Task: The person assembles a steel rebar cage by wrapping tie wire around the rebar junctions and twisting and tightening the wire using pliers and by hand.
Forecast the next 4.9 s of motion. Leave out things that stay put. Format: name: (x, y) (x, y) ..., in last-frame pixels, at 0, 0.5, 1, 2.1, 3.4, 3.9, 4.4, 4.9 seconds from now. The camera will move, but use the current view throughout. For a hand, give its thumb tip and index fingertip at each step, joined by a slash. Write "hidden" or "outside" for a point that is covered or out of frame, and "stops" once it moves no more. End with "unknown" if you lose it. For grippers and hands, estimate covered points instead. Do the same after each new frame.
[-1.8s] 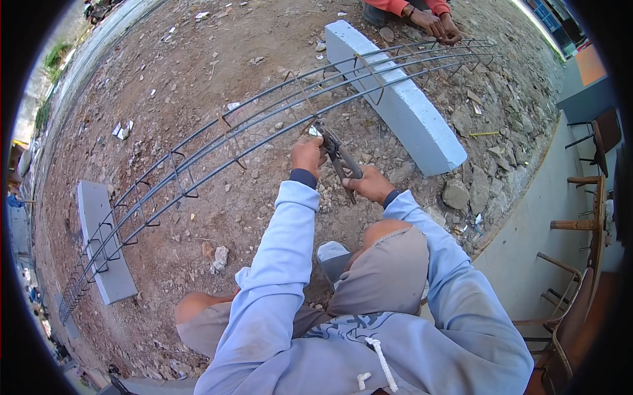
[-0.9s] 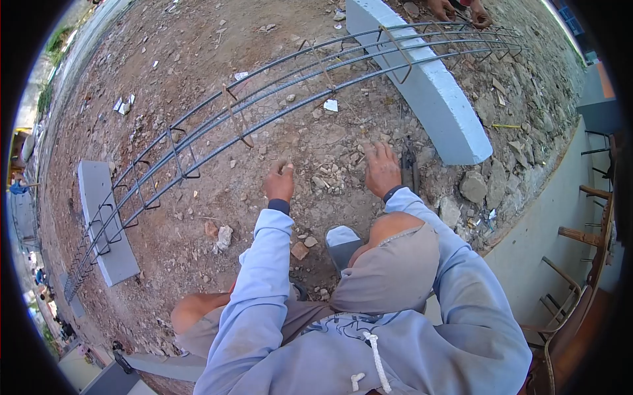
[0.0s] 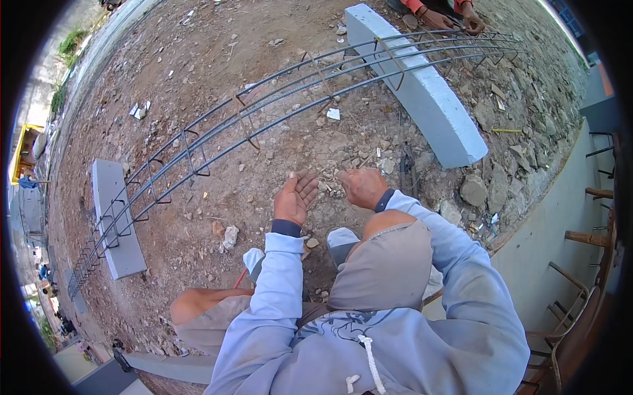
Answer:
thin tie wire: (328, 176) (327, 175) hidden (336, 167) (331, 153) (369, 127) (408, 88) (401, 78)
left hand: (291, 173)/(306, 171) (281, 169)/(295, 171) (258, 177)/(270, 174) (288, 152)/(314, 158) (298, 125)/(318, 128) (349, 110)/(359, 116) (402, 70)/(393, 67) (401, 67)/(391, 74)
right hand: (347, 184)/(346, 181) (350, 185)/(353, 179) (379, 199)/(381, 196) (358, 178)/(355, 167) (338, 178)/(340, 187) (381, 132)/(374, 133) (411, 103)/(410, 102) (403, 83)/(400, 82)

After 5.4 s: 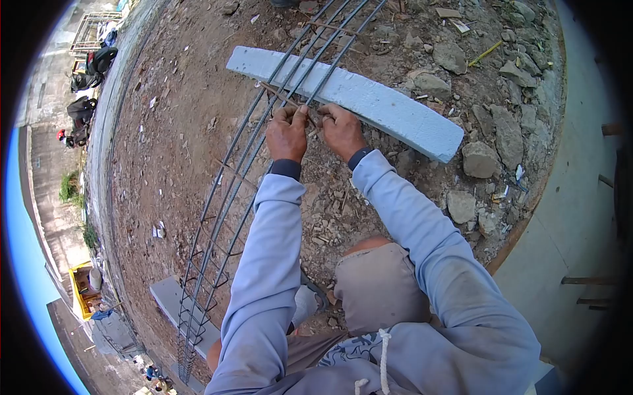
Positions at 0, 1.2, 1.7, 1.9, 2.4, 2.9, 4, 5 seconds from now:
left hand: (302, 108)/(299, 115) (303, 110)/(301, 102) (300, 107)/(300, 103) (301, 109)/(299, 102) (289, 97)/(300, 104) (294, 99)/(302, 107) (307, 110)/(296, 101) (303, 113)/(295, 99)
right hand: (325, 118)/(320, 111) (311, 112)/(309, 108) (307, 113)/(311, 115) (305, 114)/(309, 116) (308, 114)/(313, 114) (306, 112)/(314, 114) (311, 111)/(315, 117) (303, 111)/(316, 117)

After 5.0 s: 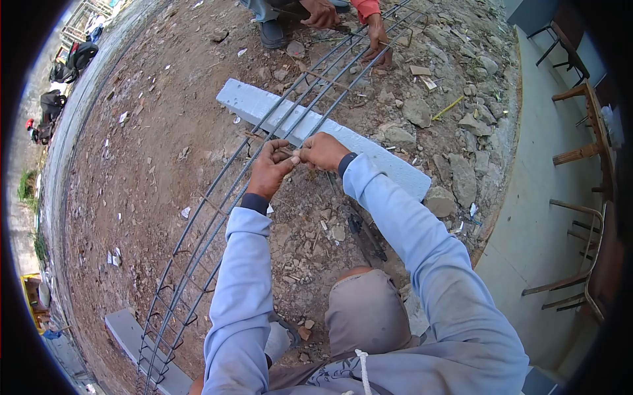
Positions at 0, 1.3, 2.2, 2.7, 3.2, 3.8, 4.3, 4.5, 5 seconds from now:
thin tie wire: (299, 155) (296, 160) (294, 161) (292, 160) (295, 158) (293, 159) (300, 159) (303, 172) (324, 179)
left hand: (297, 158)/(287, 143) (291, 168)/(297, 162) (287, 165)/(293, 157) (280, 159)/(286, 153) (283, 155)/(290, 152) (290, 156)/(291, 148) (290, 156)/(292, 149) (290, 157)/(292, 150) (300, 166)/(307, 164)
right hand: (295, 155)/(305, 162) (292, 156)/(305, 159) (293, 158)/(302, 160) (293, 155)/(303, 159) (296, 157)/(303, 159) (302, 179)/(304, 173) (303, 168)/(308, 164) (308, 175)/(307, 189) (361, 249)/(364, 235)

